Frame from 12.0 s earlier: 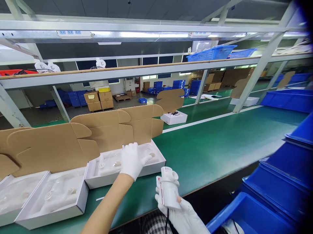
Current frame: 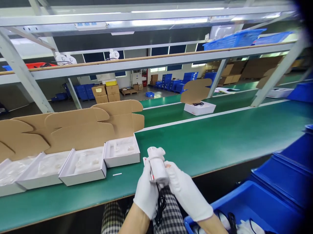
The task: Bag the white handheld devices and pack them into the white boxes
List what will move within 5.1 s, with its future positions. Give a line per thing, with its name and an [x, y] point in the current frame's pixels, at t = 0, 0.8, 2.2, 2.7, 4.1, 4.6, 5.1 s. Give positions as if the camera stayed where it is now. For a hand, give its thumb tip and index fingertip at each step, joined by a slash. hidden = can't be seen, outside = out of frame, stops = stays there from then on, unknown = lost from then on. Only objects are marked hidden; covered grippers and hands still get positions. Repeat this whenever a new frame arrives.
white device with black cord: [157, 166] [143, 177] [136, 171] [136, 169] [131, 171] [129, 174] [131, 179]
clear plastic bag: [122, 148] [122, 148] [122, 146] [125, 152] [135, 167] [137, 185] [135, 190]
left hand: [151, 159]/[154, 154] [134, 167]/[149, 164] [125, 164]/[130, 162] [121, 173]/[123, 174] [126, 168]/[136, 163] [135, 179]/[140, 165] [143, 209]/[134, 166]
right hand: [166, 165]/[159, 165] [151, 184]/[154, 171] [136, 173]/[139, 169] [142, 164]/[133, 175] [140, 174]/[140, 169] [166, 169]/[166, 163] [135, 184]/[131, 166]

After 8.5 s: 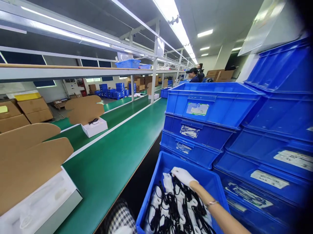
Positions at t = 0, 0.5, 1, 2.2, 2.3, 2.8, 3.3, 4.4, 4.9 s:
white device with black cord: [169, 182] [148, 202] [127, 215] [105, 208] [105, 206] [83, 204] [83, 222] [67, 216] [60, 222]
clear plastic bag: [39, 205] [39, 205] [39, 205] [39, 205] [39, 205] [39, 205] [39, 205] [42, 192] [42, 209]

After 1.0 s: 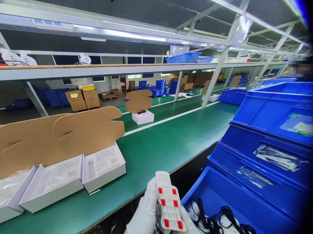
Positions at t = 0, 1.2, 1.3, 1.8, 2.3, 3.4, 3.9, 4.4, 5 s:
white device with black cord: [169, 203] [154, 184] [153, 183] [135, 172] [135, 185] [120, 175] [118, 176] [117, 179] [117, 183]
clear plastic bag: [104, 162] [104, 162] [104, 162] [104, 162] [104, 162] [109, 152] [109, 162] [121, 171] [116, 185]
left hand: [150, 182]/[159, 178] [120, 192]/[133, 187] [122, 191]/[132, 186] [127, 164]/[139, 160] [121, 176]/[139, 168] [112, 164]/[113, 168] [109, 188]/[115, 186] [122, 202]/[123, 206] [116, 175]/[125, 169]
right hand: [170, 201]/[157, 204] [157, 181]/[143, 188] [156, 180]/[143, 190] [145, 170]/[142, 167] [138, 195]/[137, 181] [118, 182]/[118, 177] [125, 170]/[117, 184] unknown

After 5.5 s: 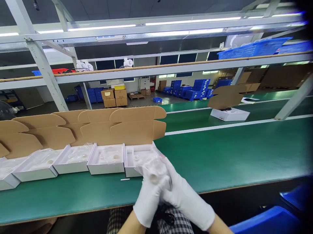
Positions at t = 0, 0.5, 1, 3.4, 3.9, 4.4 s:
white device with black cord: [156, 172] [144, 143] [143, 151] hidden hidden hidden
white device with black cord: hidden hidden hidden hidden outside [231, 227]
clear plastic bag: [154, 168] [141, 141] [141, 150] hidden hidden hidden
left hand: [164, 176]/[156, 157] [150, 171]/[167, 179] [133, 155]/[138, 164] unknown
right hand: [160, 182]/[164, 153] [145, 146]/[140, 135] [149, 154]/[140, 149] outside unknown

